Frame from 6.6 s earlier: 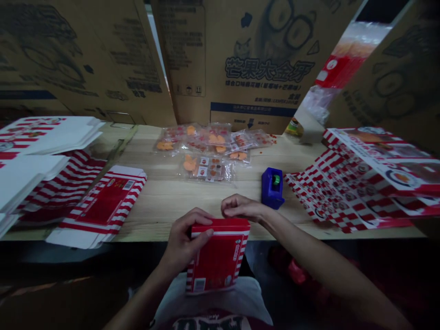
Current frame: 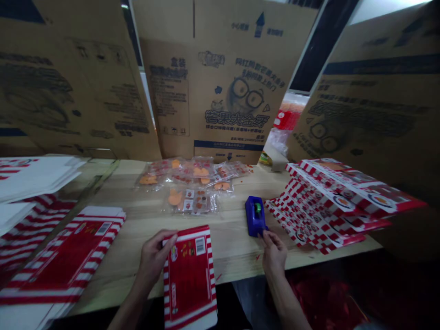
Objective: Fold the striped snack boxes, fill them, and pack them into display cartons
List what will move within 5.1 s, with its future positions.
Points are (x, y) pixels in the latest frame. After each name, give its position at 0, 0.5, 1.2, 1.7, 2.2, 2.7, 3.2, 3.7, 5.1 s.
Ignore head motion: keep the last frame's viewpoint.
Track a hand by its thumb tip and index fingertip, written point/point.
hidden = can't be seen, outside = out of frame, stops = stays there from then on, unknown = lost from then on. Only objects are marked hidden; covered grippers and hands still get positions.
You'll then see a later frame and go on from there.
red and white striped snack box: (189, 275) (173, 297) (161, 323) (161, 282) (171, 259) (161, 254) (167, 255) (171, 256) (196, 306)
clear packet of orange snacks: (192, 200) (192, 200) (192, 200) (192, 200) (194, 203) (224, 238) (220, 240) (213, 239) hidden
left hand: (177, 237)/(178, 236) (185, 237)/(185, 239) (189, 255)/(190, 257) (149, 237)/(152, 236) (160, 299)/(166, 242) (171, 276)/(171, 233) (182, 277)/(182, 233) (186, 283)/(184, 235) (183, 263)/(183, 274)
right hand: (266, 231)/(267, 234) (264, 235)/(265, 240) (191, 265)/(199, 260) (171, 226)/(177, 229) (179, 187)/(179, 190) (217, 208)/(210, 202) (199, 235)/(193, 235) (218, 232)/(218, 222) (213, 258)/(213, 266)

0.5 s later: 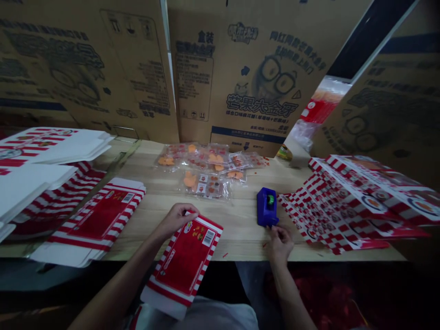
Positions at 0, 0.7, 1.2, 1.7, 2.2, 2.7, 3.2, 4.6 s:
red and white striped snack box: (186, 261) (175, 279) (176, 247) (184, 232) (176, 226) (181, 228) (183, 229) (204, 273)
clear packet of orange snacks: (205, 185) (205, 185) (205, 185) (207, 187) (233, 223) (229, 223) (222, 222) hidden
left hand: (199, 214)/(198, 217) (201, 230)/(201, 232) (168, 208)/(170, 209) (173, 262)/(180, 217) (183, 246)/(185, 210) (192, 248)/(194, 211) (195, 254)/(196, 213) (195, 236)/(194, 246)
right hand: (274, 226)/(274, 231) (202, 239)/(209, 237) (186, 203)/(191, 207) (195, 170)/(194, 172) (230, 193)/(223, 188) (210, 216)/(204, 215) (229, 216)/(229, 207) (222, 237)/(222, 244)

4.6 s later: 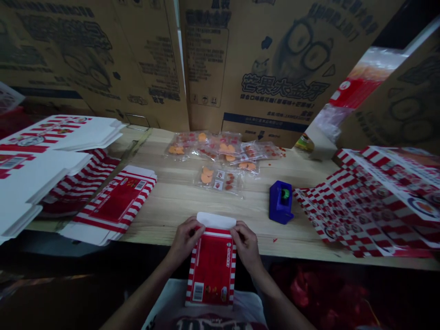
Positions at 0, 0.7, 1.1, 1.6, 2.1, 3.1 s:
red and white striped snack box: (212, 262) (208, 267) (208, 267) (208, 268) (211, 260) (204, 247)
left hand: (204, 227)/(203, 235) (197, 231)/(201, 237) (195, 227)/(196, 231) (198, 232)/(200, 234) (203, 227)/(205, 226) (211, 209)/(209, 212)
right hand: (231, 229)/(231, 236) (225, 232)/(221, 234) (221, 227)/(221, 230) (224, 235)/(221, 233) (293, 211)/(293, 214) unknown

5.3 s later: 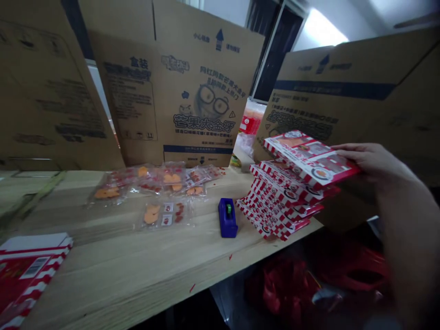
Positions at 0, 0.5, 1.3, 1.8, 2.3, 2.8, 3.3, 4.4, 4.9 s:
red and white striped snack box: (24, 275) (63, 267) (135, 251) (154, 276) (166, 306) (165, 306) (164, 316) (167, 325) (168, 323)

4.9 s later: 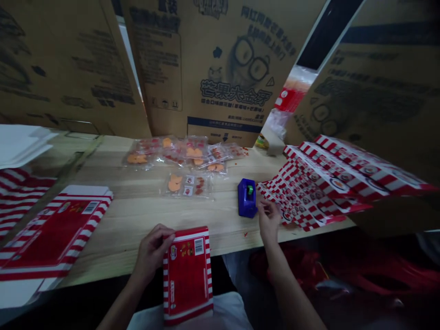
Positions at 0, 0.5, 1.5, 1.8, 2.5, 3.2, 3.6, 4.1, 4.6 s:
red and white striped snack box: (188, 275) (187, 275) (160, 276) (160, 275) (164, 247) (167, 252) (151, 233) (153, 232) (156, 231)
clear packet of orange snacks: (188, 185) (188, 185) (188, 185) (188, 185) (188, 185) (191, 194) (213, 213) (208, 217) (208, 215)
left hand: (173, 236)/(175, 239) (176, 237)/(177, 233) (191, 232)/(194, 231) (191, 234)/(195, 233) (131, 219)/(126, 217) (158, 285)/(181, 229) (163, 249)/(157, 210) (172, 246)/(167, 208) (174, 251)/(169, 210)
right hand: (258, 203)/(258, 203) (255, 209)/(252, 210) (192, 240)/(201, 241) (193, 241)/(199, 242) (190, 200)/(192, 205) (188, 175)/(186, 176) (207, 187)/(199, 179) (193, 212)/(182, 211) (220, 201)/(225, 193)

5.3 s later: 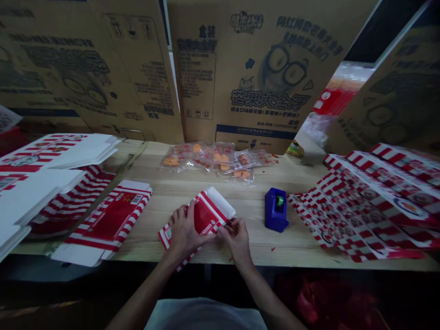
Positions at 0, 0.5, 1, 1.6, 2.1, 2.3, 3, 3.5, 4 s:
red and white striped snack box: (198, 225) (213, 274) (212, 281) (207, 288) (208, 285) (208, 285) (212, 286) stops
left hand: (211, 232)/(194, 202) (203, 249)/(201, 225) (201, 243)/(200, 249) (193, 243)/(199, 250) (196, 239)/(196, 245) (197, 239)/(197, 246) (210, 245)/(210, 240) (209, 244)/(208, 241) (204, 242)/(202, 246)
right hand: (223, 226)/(233, 227) (232, 241)/(232, 228) (229, 242)/(233, 244) (219, 243)/(219, 246) (220, 237)/(222, 241) (222, 237)/(225, 242) (220, 239)/(232, 242) (216, 239)/(225, 243) (226, 244)/(222, 239)

